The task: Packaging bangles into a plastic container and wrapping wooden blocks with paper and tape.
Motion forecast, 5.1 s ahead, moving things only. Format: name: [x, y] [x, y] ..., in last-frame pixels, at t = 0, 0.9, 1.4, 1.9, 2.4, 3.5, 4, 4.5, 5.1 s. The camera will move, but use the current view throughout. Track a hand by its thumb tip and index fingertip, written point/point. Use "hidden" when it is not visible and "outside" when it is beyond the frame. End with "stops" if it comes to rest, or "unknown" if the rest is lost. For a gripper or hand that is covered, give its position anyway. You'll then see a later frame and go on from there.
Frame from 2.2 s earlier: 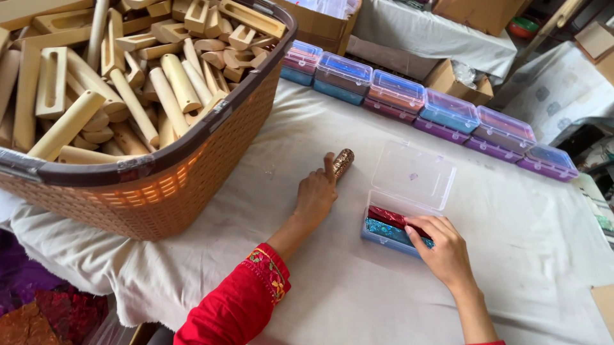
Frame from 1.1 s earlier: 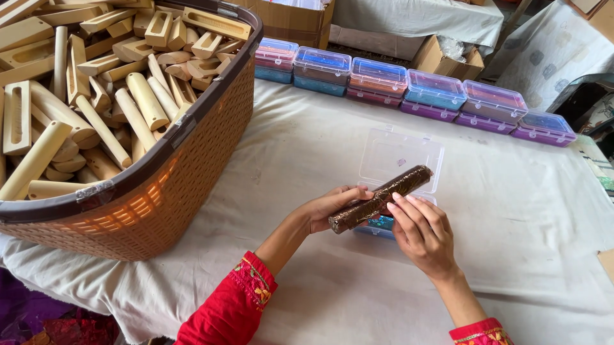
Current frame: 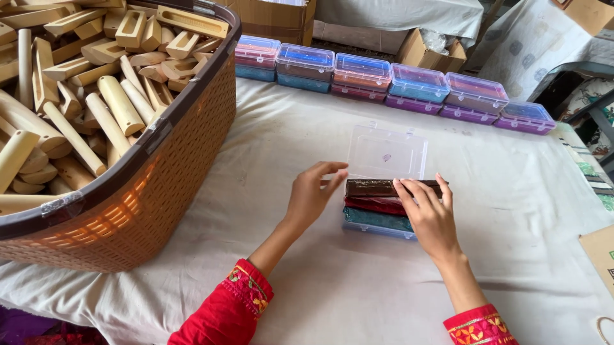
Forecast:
left hand: [344, 171]/[347, 165] [348, 195]/[351, 188] [351, 196]/[351, 190] [352, 196]/[349, 190] [352, 191]/[352, 188] [349, 194]/[350, 181] [349, 196]/[350, 188] [346, 191]/[343, 182] [346, 192]/[334, 181]
right hand: [403, 198]/[396, 181] [394, 202]/[385, 183] [434, 192]/[434, 173] [432, 194]/[432, 191] [428, 197]/[425, 198] [420, 203]/[423, 187] [424, 202]/[420, 200] [431, 197]/[422, 192] [422, 203]/[420, 193]

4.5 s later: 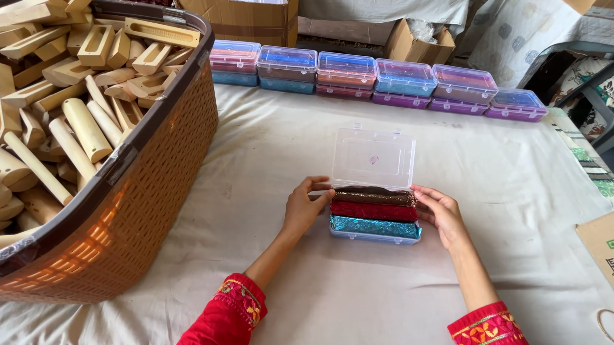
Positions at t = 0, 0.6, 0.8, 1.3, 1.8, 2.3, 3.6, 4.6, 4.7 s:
clear plastic box with hinged lid and blue base: [374, 217] [376, 216] [376, 215] [374, 215] [372, 212] [376, 210] [368, 204] [373, 202] [374, 202]
left hand: [333, 192]/[329, 183] [332, 194]/[320, 182] [334, 191]/[322, 181] [329, 182]/[328, 182] [337, 199]/[326, 174] [339, 195]/[343, 181] [352, 214]/[357, 193] [353, 216]/[364, 187] [352, 216]/[364, 188]
right hand: [420, 193]/[411, 188] [412, 199]/[410, 189] [414, 195]/[412, 188] [420, 191]/[410, 193] [405, 200]/[404, 192] [408, 196]/[406, 185] [378, 230]/[395, 186] [383, 221]/[392, 190] [383, 220]/[393, 189]

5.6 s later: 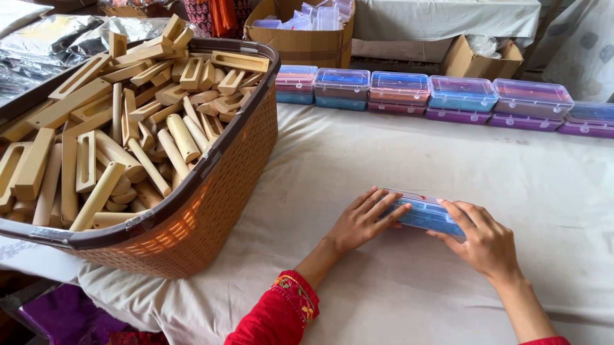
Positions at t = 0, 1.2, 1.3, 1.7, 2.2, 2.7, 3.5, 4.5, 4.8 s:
left hand: [399, 226]/[412, 204] [398, 226]/[396, 193] [398, 227]/[396, 192] [395, 225]/[400, 193] [398, 224]/[399, 191] [397, 224]/[397, 190] [393, 233]/[403, 216] [397, 239]/[403, 217] [398, 239]/[405, 215]
right hand: [433, 236]/[443, 203] [429, 232]/[443, 202] [429, 232]/[441, 202] [432, 231]/[440, 201] [431, 228]/[437, 200] [431, 227]/[441, 203] [409, 247]/[414, 211] [409, 235]/[412, 220] [410, 237]/[413, 220]

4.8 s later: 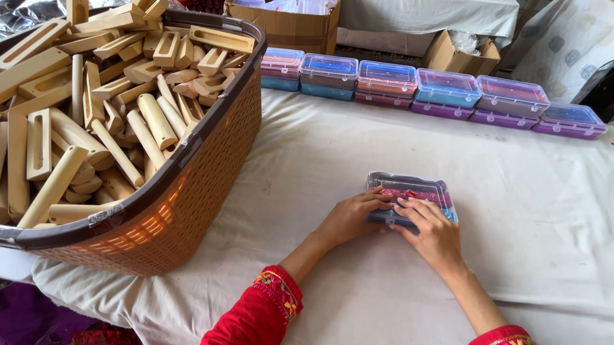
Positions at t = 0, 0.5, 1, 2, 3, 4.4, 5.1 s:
clear plastic box with hinged lid and blue base: [411, 200] [410, 199] [410, 199] [411, 200] [398, 198] [397, 196] [407, 200]
left hand: [383, 228]/[391, 205] [376, 223]/[381, 195] [383, 222]/[386, 195] [387, 213]/[389, 191] [378, 216]/[380, 184] [379, 212]/[383, 191] [379, 213]/[388, 181]
right hand: [396, 226]/[398, 210] [400, 224]/[397, 205] [402, 223]/[399, 207] [398, 222]/[399, 196] [428, 221]/[437, 196] [424, 221]/[431, 199] [426, 218]/[420, 199]

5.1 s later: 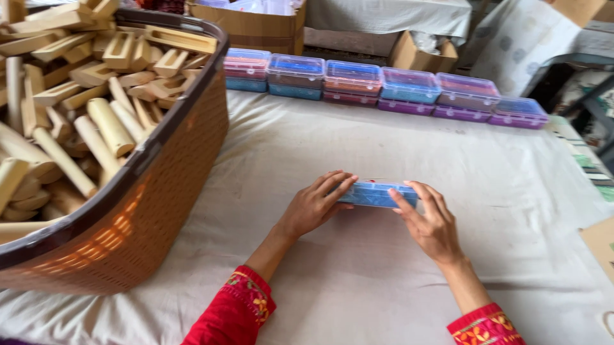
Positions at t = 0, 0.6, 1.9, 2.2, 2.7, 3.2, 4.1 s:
small pale pink wiping cloth: hidden hidden outside [358, 205] [362, 191] [434, 244] [395, 189]
left hand: [351, 208]/[358, 177] [356, 236]/[364, 202] [354, 226]/[354, 181] [351, 224]/[339, 170] [354, 225]/[344, 176] stops
right hand: [396, 210]/[389, 192] [397, 223]/[401, 202] outside [367, 202]/[356, 189] [366, 213]/[358, 194] [443, 234]/[437, 232] [390, 206]/[384, 193]

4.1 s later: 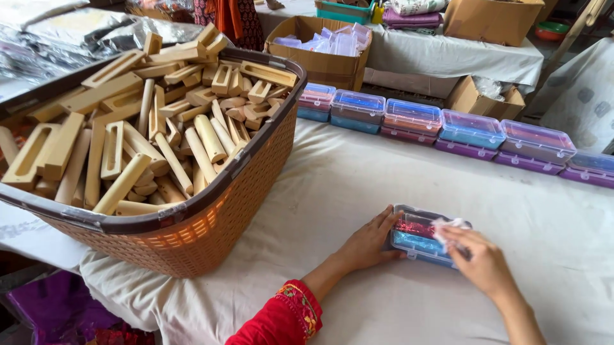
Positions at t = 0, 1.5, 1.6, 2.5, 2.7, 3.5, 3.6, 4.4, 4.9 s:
clear plastic box with hinged lid and blue base: [428, 236] [435, 247] [437, 247] [434, 245] [434, 247] [443, 250] [437, 246] stops
small pale pink wiping cloth: [449, 230] [455, 250] [464, 253] [449, 247] [444, 251] [417, 233] [432, 240] [469, 249] [480, 277]
left hand: [405, 259]/[398, 210] [409, 273]/[404, 219] stops
right hand: [442, 247]/[436, 232] [452, 259]/[448, 253] [458, 259]/[456, 256] [448, 262]/[441, 257] [447, 261]/[443, 255] [421, 252]/[414, 233] [439, 260]/[430, 245] [465, 255]/[459, 236] [468, 266]/[470, 251]

